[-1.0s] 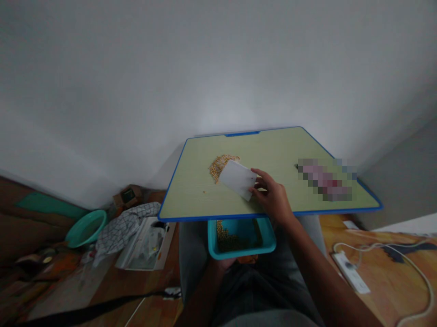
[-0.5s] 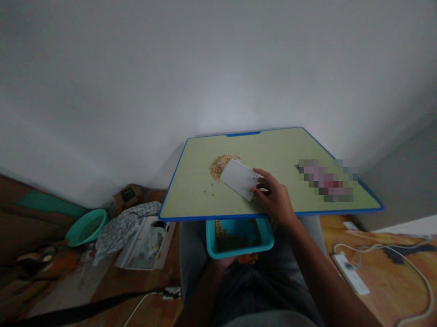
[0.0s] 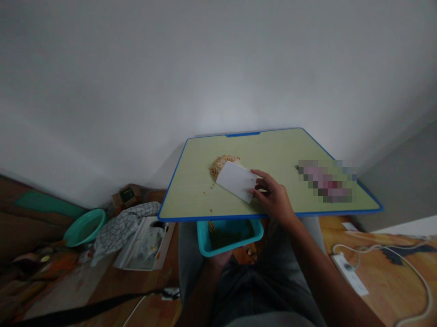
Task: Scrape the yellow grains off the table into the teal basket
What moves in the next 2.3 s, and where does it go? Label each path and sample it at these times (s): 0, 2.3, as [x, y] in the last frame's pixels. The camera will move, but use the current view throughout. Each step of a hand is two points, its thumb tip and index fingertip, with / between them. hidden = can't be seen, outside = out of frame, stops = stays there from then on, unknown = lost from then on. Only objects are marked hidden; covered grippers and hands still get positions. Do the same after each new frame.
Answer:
white scraper card: [237, 181] [215, 186]
right hand: [251, 190]/[251, 172] [233, 187]/[224, 171]

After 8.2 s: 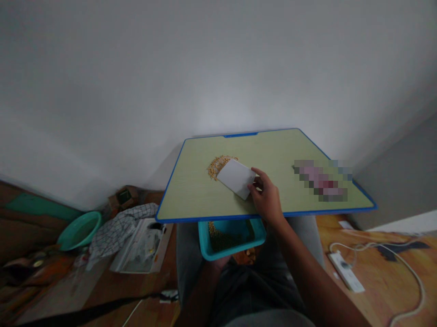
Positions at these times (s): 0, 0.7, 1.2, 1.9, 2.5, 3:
white scraper card: [236, 178] [234, 179] [225, 189] [218, 198] stops
right hand: [249, 184]/[251, 170] [248, 185]/[248, 170] [243, 192]/[238, 175] [236, 198]/[229, 182] stops

